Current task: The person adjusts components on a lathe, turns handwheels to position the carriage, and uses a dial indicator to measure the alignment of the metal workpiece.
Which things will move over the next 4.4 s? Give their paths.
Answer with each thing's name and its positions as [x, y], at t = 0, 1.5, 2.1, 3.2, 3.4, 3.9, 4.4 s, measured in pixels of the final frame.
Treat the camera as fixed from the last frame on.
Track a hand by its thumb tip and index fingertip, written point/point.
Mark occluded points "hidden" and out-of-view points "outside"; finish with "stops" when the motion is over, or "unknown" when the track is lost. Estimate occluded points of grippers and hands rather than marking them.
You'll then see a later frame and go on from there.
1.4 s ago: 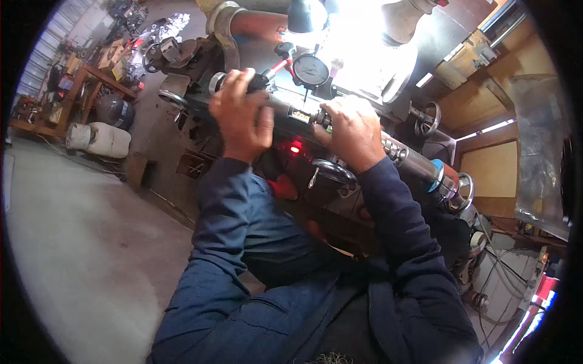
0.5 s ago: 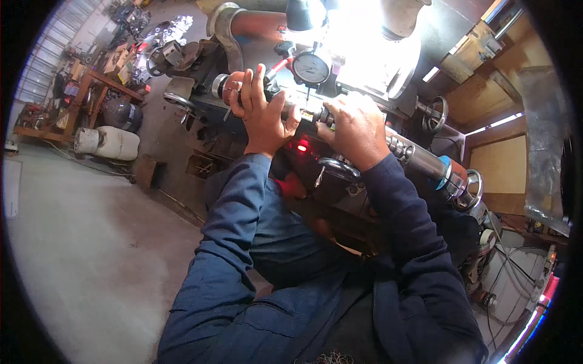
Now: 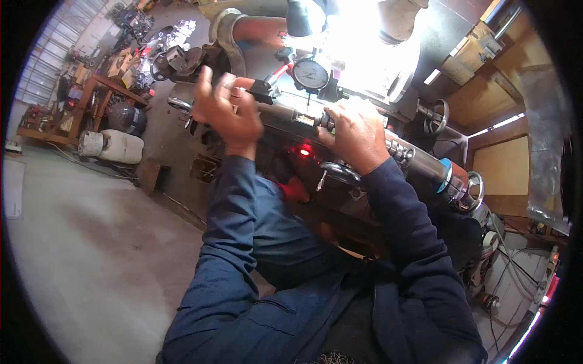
left hand: [256, 90]/[246, 76] [201, 84]/[208, 84] [204, 83]/[212, 82] [200, 59]/[228, 80] [219, 64]/[236, 84] [218, 80]/[229, 84] [213, 88]/[213, 75]
right hand: [325, 130]/[331, 113] [468, 206]/[467, 199] [479, 176]/[472, 178] [486, 178]/[480, 179] [478, 175]/[470, 174] [407, 138]/[414, 120] [321, 135]/[331, 118]

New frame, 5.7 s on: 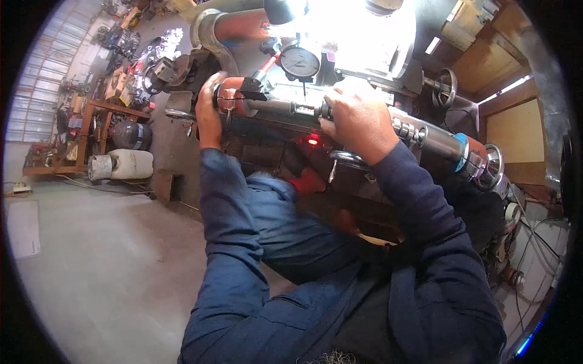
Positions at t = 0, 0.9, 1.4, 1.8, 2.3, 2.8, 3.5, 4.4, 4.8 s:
left hand: [205, 87]/[215, 77] [212, 78]/[217, 80] [202, 94]/[207, 91] [203, 93]/[209, 87] [194, 85]/[212, 83] [222, 72]/[235, 83] [223, 96]/[219, 81] [294, 101]/[288, 93] [204, 82]/[224, 78]
right hand: [327, 123]/[335, 103] [509, 171]/[506, 162] [489, 165]/[488, 160] [497, 187]/[493, 183] [501, 151]/[496, 149] [513, 156]/[514, 147] [332, 122]/[337, 99] stops

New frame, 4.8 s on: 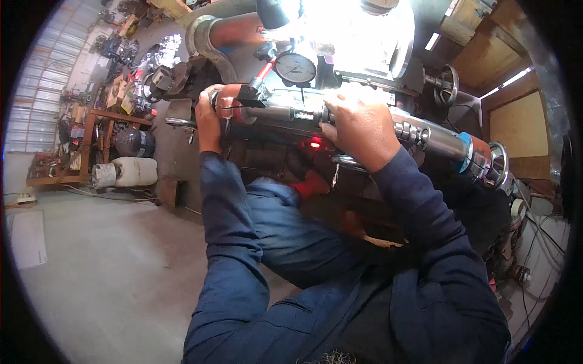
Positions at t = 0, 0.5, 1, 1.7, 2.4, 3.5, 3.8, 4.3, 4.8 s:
left hand: [202, 90]/[223, 85] [203, 101]/[207, 89] [202, 89]/[212, 90] [198, 99]/[216, 93] [217, 83]/[229, 89] [193, 97]/[204, 86] [207, 87]/[220, 86] [290, 112]/[280, 97] [293, 110]/[285, 98]
right hand: [330, 127]/[334, 101] [511, 151]/[518, 138] [491, 177]/[490, 172] [508, 149]/[503, 147] [506, 177]/[500, 174] [327, 124]/[334, 106] stops

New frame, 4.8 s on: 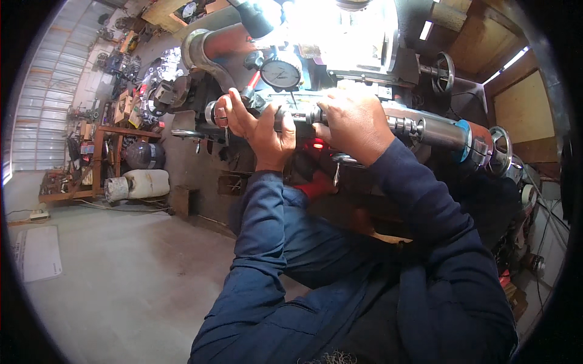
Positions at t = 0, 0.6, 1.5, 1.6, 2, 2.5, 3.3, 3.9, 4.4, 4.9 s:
left hand: [288, 114]/[279, 103] [195, 113]/[195, 99] [212, 100]/[216, 97] [205, 100]/[213, 99] [192, 115]/[199, 111] [198, 113]/[204, 110] [193, 103]/[209, 99] [219, 89]/[233, 99] [210, 100]/[223, 98] [277, 119]/[266, 102]
right hand: [322, 126]/[327, 106] [322, 128]/[325, 107] [531, 156]/[535, 144] [527, 157]/[527, 146] [522, 159]/[514, 151] [504, 135]/[497, 136] [517, 138]/[511, 135] [518, 145]/[517, 140] [321, 125]/[324, 98] [324, 125]/[330, 107]

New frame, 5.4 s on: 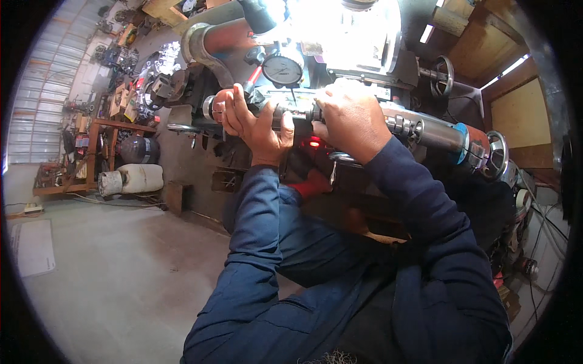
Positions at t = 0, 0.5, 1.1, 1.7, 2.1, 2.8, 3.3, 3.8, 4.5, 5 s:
steel camshaft: [316, 114] [313, 115] [321, 116] [321, 116] [321, 116] [321, 116] [321, 116] [321, 116] [324, 112] [333, 112]
left hand: [285, 110]/[275, 100] [199, 105]/[202, 95] [198, 109]/[200, 99] [197, 103]/[206, 98] [200, 103]/[209, 98] [201, 104]/[212, 98] [197, 100]/[210, 96] [191, 79]/[222, 90] [204, 98]/[217, 92] [286, 115]/[278, 101]
right hand: [320, 125]/[326, 105] [318, 126]/[324, 105] [419, 137]/[429, 99] [488, 164]/[486, 158] [503, 171]/[498, 167] [496, 134]/[489, 136] [499, 171]/[495, 167] [503, 131]/[498, 132] [319, 124]/[326, 100] [323, 125]/[326, 102]

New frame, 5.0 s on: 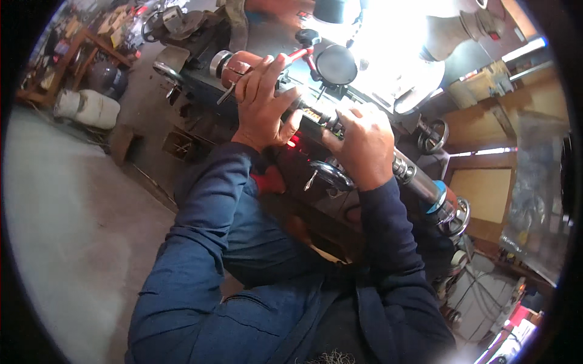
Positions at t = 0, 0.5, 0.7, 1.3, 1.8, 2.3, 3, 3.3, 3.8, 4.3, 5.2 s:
left hand: [299, 107]/[298, 90] [303, 103]/[297, 88] [302, 105]/[297, 92] [303, 104]/[296, 90] [305, 101]/[296, 89] [306, 102]/[295, 86] [304, 101]/[298, 90] [305, 102]/[298, 90] [281, 85]/[276, 69] [230, 48]/[241, 58] [196, 61]/[201, 61]
right hand: [329, 133]/[340, 113] [330, 133]/[341, 113] [330, 134]/[342, 114] [331, 134]/[342, 115] [330, 134]/[343, 114] [330, 133]/[342, 114] [328, 131]/[340, 112] [329, 131]/[342, 112] [328, 131]/[340, 113] [330, 132]/[343, 108] [447, 224]/[448, 217]

